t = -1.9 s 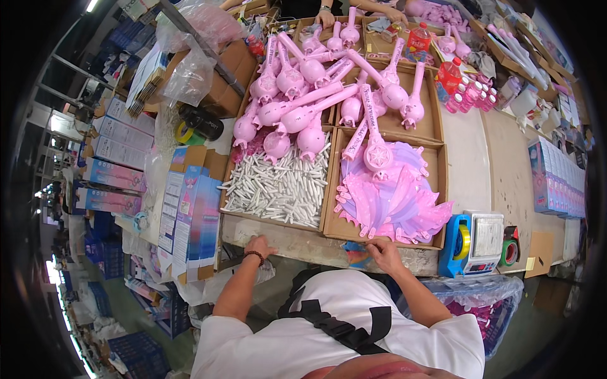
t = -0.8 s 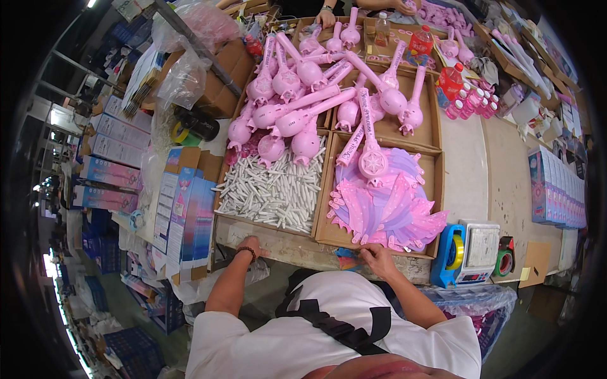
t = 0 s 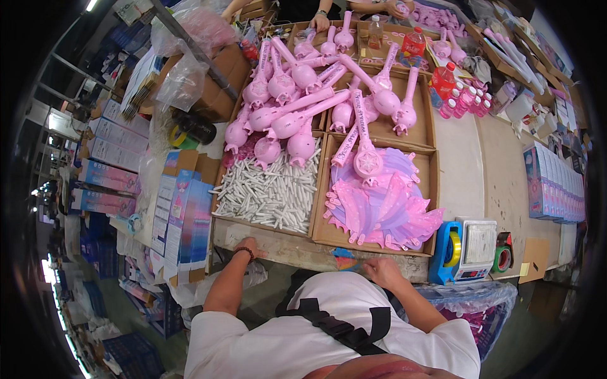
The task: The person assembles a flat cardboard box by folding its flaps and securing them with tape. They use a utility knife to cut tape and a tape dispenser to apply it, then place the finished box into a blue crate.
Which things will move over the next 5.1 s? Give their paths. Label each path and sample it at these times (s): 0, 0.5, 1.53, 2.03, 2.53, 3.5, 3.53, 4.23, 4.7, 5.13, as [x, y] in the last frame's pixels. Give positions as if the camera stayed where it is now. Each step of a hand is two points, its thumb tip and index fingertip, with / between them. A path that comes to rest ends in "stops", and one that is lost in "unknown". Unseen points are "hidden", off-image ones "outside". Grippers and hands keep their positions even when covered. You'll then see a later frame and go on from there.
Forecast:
right hand: [365, 266]/[367, 266] [373, 268]/[378, 273] [370, 268]/[372, 265] [367, 271]/[369, 267] [368, 270]/[369, 265] [362, 267]/[363, 261] [362, 267]/[362, 261] stops

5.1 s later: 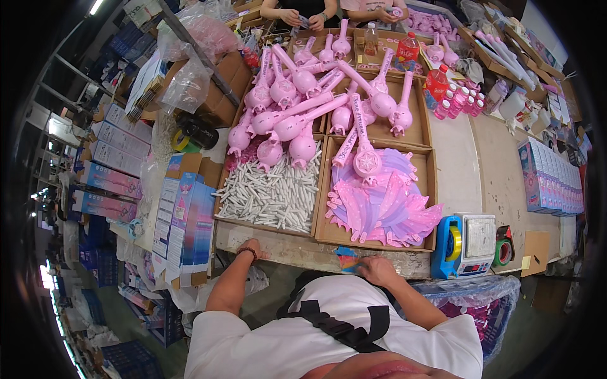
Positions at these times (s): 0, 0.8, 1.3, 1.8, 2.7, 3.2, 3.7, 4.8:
left hand: [269, 257]/[256, 248] [269, 256]/[255, 249] [269, 257]/[256, 248] [268, 257]/[256, 249] [268, 256]/[255, 246] [266, 254]/[253, 246] [266, 252]/[259, 244] [261, 236]/[257, 233]
right hand: [360, 269]/[360, 261] [352, 267]/[349, 262] [359, 261]/[359, 258] [359, 264]/[358, 260] [353, 265]/[351, 260] [354, 269]/[353, 263] [354, 263]/[354, 260] [345, 343]/[345, 341]

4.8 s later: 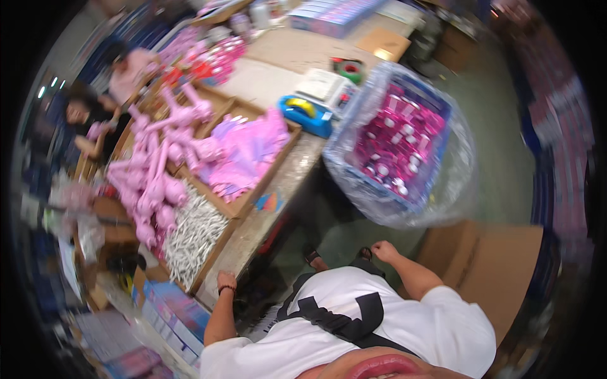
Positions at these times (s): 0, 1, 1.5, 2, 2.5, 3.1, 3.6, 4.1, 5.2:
large flattened cardboard box: [479, 270] [486, 278] [513, 242] [515, 254] [517, 268] [499, 268] [493, 270] [510, 245] [455, 42]
left hand: [231, 273]/[228, 275] [367, 205]/[368, 198] [454, 195]/[457, 187] [457, 150]/[454, 144] [443, 169]/[437, 169] [530, 263]/[536, 269] [513, 283]/[513, 290] [520, 273]/[517, 277] [470, 75]/[463, 67]
right hand: [373, 250]/[371, 250] [507, 294]/[511, 295] [526, 235]/[532, 229] [459, 126]/[457, 119] [442, 145]/[430, 142] [431, 141]/[423, 143] [472, 151]/[471, 154] [496, 192]/[480, 199] [429, 51]/[435, 61]

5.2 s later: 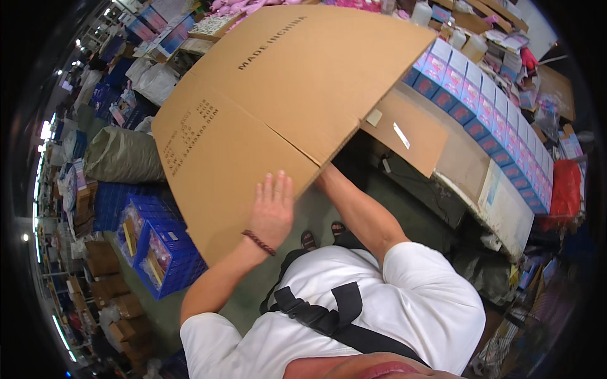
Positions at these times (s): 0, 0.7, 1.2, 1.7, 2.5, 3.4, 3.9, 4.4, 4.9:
large flattened cardboard box: [270, 109] [266, 115] [268, 116] [269, 116] [271, 116] [271, 115] [271, 113] [265, 96] [208, 111]
left hand: [280, 202]/[283, 178] [251, 211]/[235, 196] [232, 228]/[220, 226] [219, 228]/[223, 227] [219, 226]/[223, 225] [215, 228]/[219, 228] [230, 223]/[232, 224] [241, 269]/[243, 270] [217, 330]/[222, 329]
right hand: [310, 115]/[280, 113] [361, 144]/[347, 147] [357, 143]/[347, 147] [356, 144]/[346, 147] [356, 144]/[345, 147] [356, 144]/[345, 147] [365, 134]/[358, 139] [351, 117]/[356, 108] [158, 216]/[161, 212]

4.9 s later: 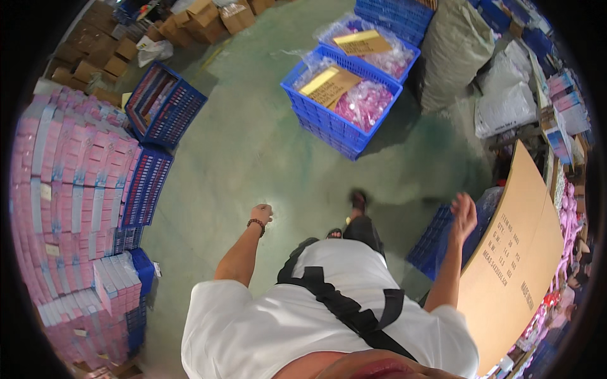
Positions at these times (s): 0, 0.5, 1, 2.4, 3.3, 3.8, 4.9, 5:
brown TGP-011 label sheet: hidden hidden hidden [327, 87] [326, 80] [319, 82] [341, 45] [345, 43]
bundle of brown labels with yellow band: [329, 86] [329, 86] [331, 88] [341, 102] [344, 99] [343, 108] [346, 94] [346, 94]
left hand: [270, 206]/[270, 207] [279, 151]/[279, 155] [308, 90]/[306, 90] [309, 101]/[304, 104] [304, 95]/[304, 98] [303, 87]/[302, 89] [325, 34]/[326, 35] [331, 35]/[332, 36]
right hand: [466, 199]/[463, 194] [346, 101]/[349, 106] [341, 104]/[346, 108] [357, 114]/[357, 114] [354, 111]/[354, 112] [359, 120]/[358, 122] [363, 70]/[367, 81] [366, 72]/[371, 84]

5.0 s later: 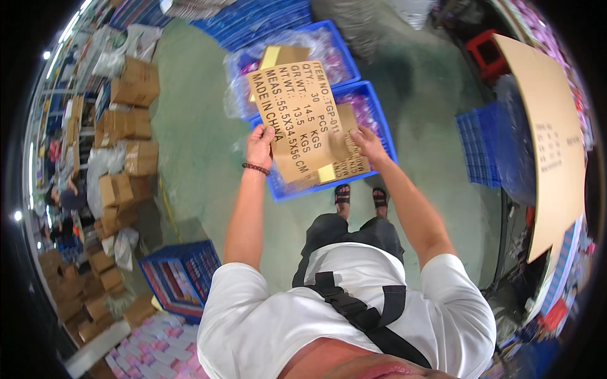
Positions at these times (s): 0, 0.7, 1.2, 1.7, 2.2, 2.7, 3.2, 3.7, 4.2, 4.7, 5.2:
brown TGP-011 label sheet: [296, 118] [511, 227] [527, 270] [546, 265] [551, 257] [549, 266] [547, 259] [550, 256] [558, 249] stops
left hand: [271, 127]/[273, 126] [474, 194]/[477, 186] [569, 226]/[568, 214] [564, 254]/[563, 251] [567, 238]/[565, 234] [565, 240]/[563, 237] [562, 234]/[559, 231] [565, 229]/[562, 226] [570, 217]/[568, 216] [571, 213]/[567, 213] [569, 211]/[567, 212]
right hand: [354, 130]/[358, 126] [538, 240]/[535, 234] [548, 279]/[546, 273] [562, 260]/[562, 253] [569, 239]/[566, 236] [566, 239]/[564, 235] [561, 234]/[560, 231] [562, 227]/[561, 224] [573, 220]/[572, 215] [574, 221]/[574, 218] [572, 224]/[573, 223]

